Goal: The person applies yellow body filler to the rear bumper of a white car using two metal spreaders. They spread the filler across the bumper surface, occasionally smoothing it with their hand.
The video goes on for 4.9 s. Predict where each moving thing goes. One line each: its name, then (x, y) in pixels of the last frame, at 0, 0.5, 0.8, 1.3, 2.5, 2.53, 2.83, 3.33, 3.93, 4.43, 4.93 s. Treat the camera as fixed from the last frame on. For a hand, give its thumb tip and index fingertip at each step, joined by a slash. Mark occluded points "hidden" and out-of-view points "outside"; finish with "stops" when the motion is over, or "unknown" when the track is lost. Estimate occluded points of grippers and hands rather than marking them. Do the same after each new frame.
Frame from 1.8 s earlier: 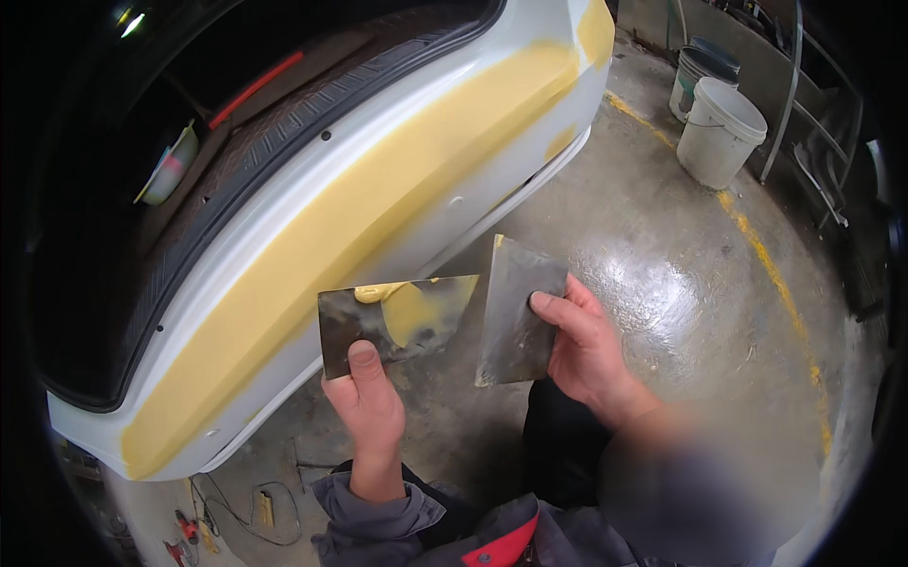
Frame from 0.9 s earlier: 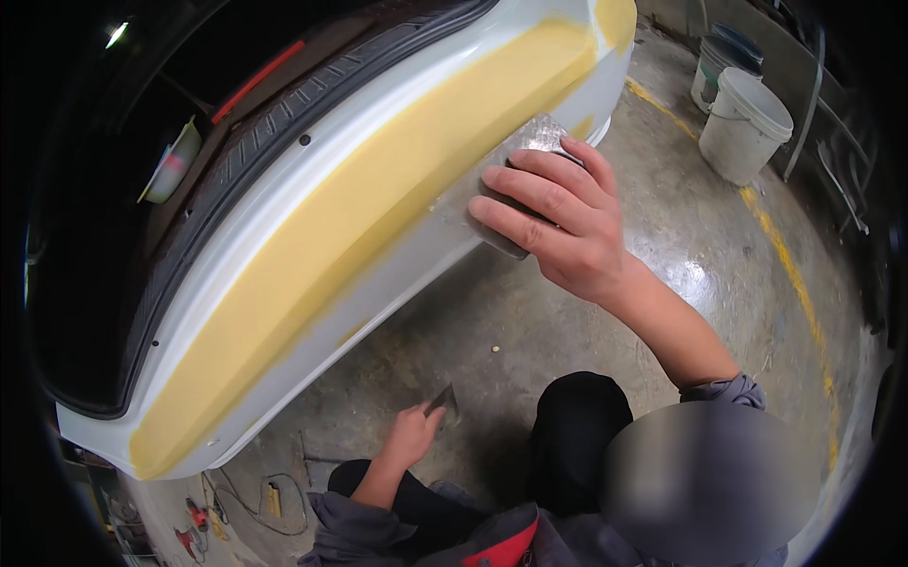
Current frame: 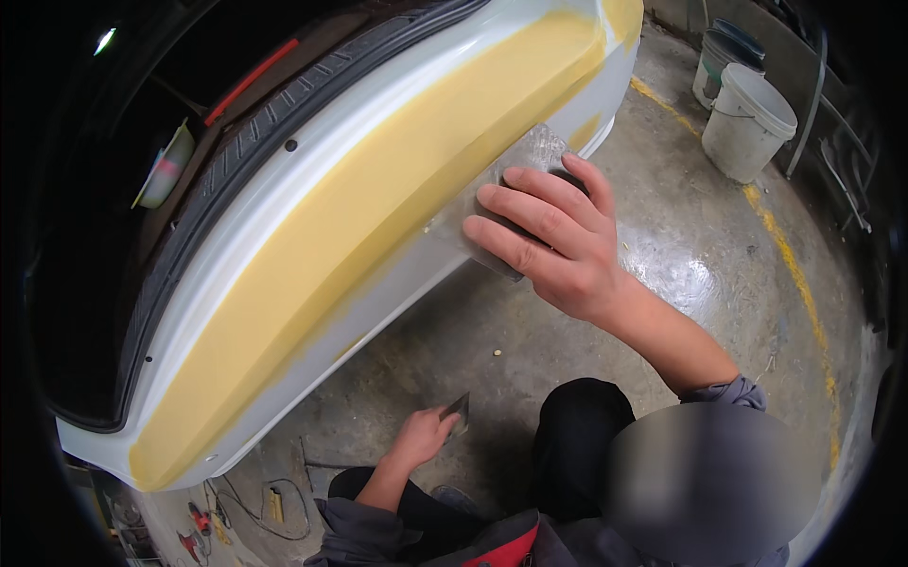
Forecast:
gray metal spreader: (504, 200) (501, 207) (503, 199) (488, 178) (508, 211) (516, 206) (531, 146) (540, 169) (535, 163) (518, 157) (512, 155)
right hand: (512, 230)/(480, 217) (498, 238)/(470, 229) (494, 235)/(470, 223) (501, 213)/(460, 197) (510, 237)/(481, 223) (515, 239)/(486, 224) (541, 176)/(503, 159) (536, 203)/(510, 189) (534, 199)/(504, 184) (527, 191)/(492, 177) (526, 189)/(483, 174)

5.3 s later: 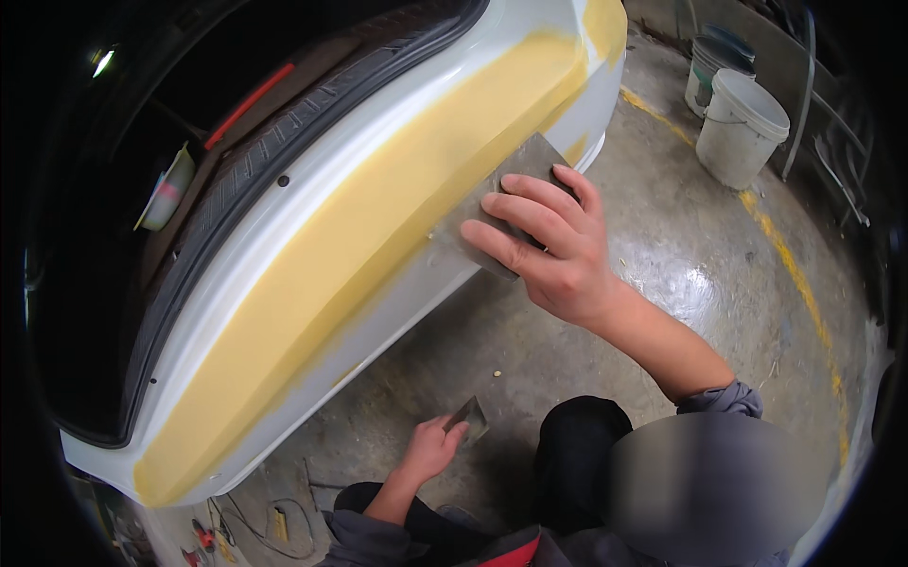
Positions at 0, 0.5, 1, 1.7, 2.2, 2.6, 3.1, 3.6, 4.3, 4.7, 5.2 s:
metal spreader with yellow filler blob: (467, 421) (549, 371) (669, 318) (495, 433) (433, 433) (382, 449) (465, 414) (458, 434) (436, 406) (440, 354) (434, 418)
gray metal spreader: (504, 206) (598, 343) (650, 221) (611, 180) (566, 211) (439, 339) (615, 207) (562, 146) (535, 265) (521, 290) (539, 226)
left hand: (465, 425)/(461, 417) (505, 326)/(553, 306) (639, 287)/(654, 272) (437, 419)/(464, 377) (371, 402)/(410, 367) (308, 424)/(357, 382) (396, 419)/(418, 385) (395, 446)/(402, 408) (395, 423)/(378, 378) (432, 365)/(429, 340) (413, 467)/(388, 412)
right hand: (510, 243)/(478, 231) (603, 363)/(585, 343) (650, 206)/(585, 216) (614, 143)/(593, 133) (571, 161)/(553, 173) (447, 312)/(441, 302) (636, 193)/(624, 177) (572, 168)/(562, 136) (526, 300)/(519, 289) (520, 327)/(503, 325) (532, 253)/(517, 241)

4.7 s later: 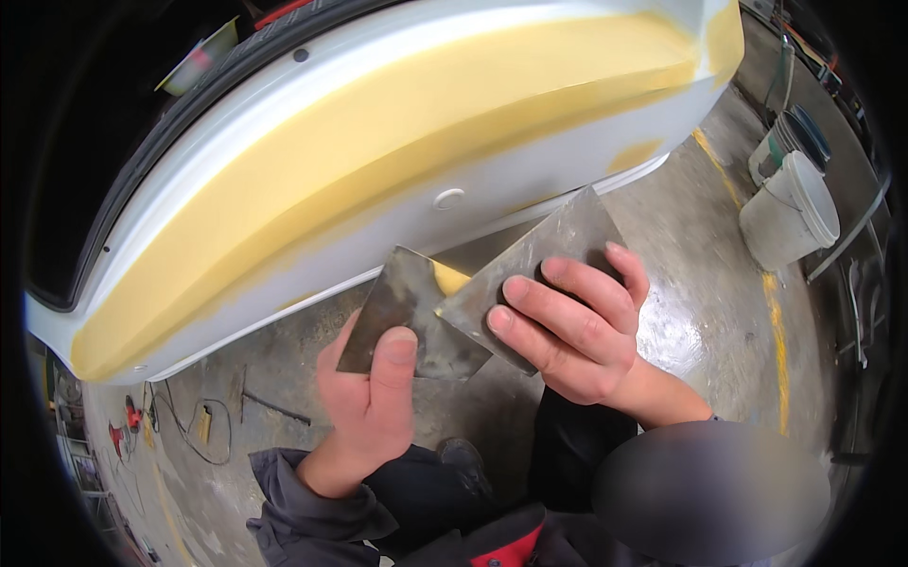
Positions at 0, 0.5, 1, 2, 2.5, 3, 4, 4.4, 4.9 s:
metal spreader with yellow filler blob: (411, 320) (378, 394) (394, 386) (397, 382) (404, 380) (411, 375) (430, 356) (434, 352) (440, 351)
gray metal spreader: (536, 281) (587, 215) (540, 178) (571, 181) (599, 167) (594, 154) (618, 153) (629, 152) (626, 174)
left hand: (397, 332)/(405, 298) (333, 446)/(328, 367) (355, 422)/(366, 372) (359, 420)/(363, 367) (366, 412)/(375, 365) (383, 424)/(354, 347) (402, 388)/(401, 343) (404, 395)/(397, 330) (414, 389)/(408, 328)
right hand: (517, 322)/(500, 315) (565, 243)/(554, 221) (494, 209)/(469, 200) (530, 212)/(504, 197) (556, 198)/(533, 177) (551, 193)/(531, 174) (577, 188)/(559, 169) (591, 183)/(576, 161) (597, 211)/(581, 184)

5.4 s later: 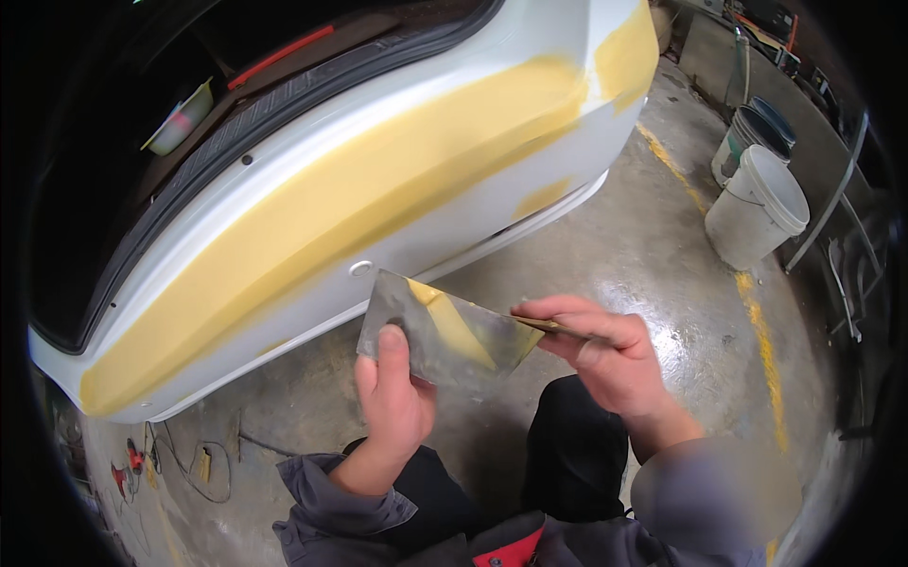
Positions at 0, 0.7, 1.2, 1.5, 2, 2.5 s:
metal spreader with yellow filler blob: (440, 335) (453, 323) (481, 336) stops
gray metal spreader: (556, 329) (521, 338) (578, 186) (526, 173) (531, 181) (524, 189)
left hand: (378, 328)/(404, 297) (448, 338)/(443, 303) (478, 350)/(477, 327) stops
right hand: (568, 362)/(542, 322) (541, 326)/(524, 312) (575, 230)/(562, 202) (527, 210)/(494, 189) (523, 218)/(495, 197) (512, 223)/(492, 199)

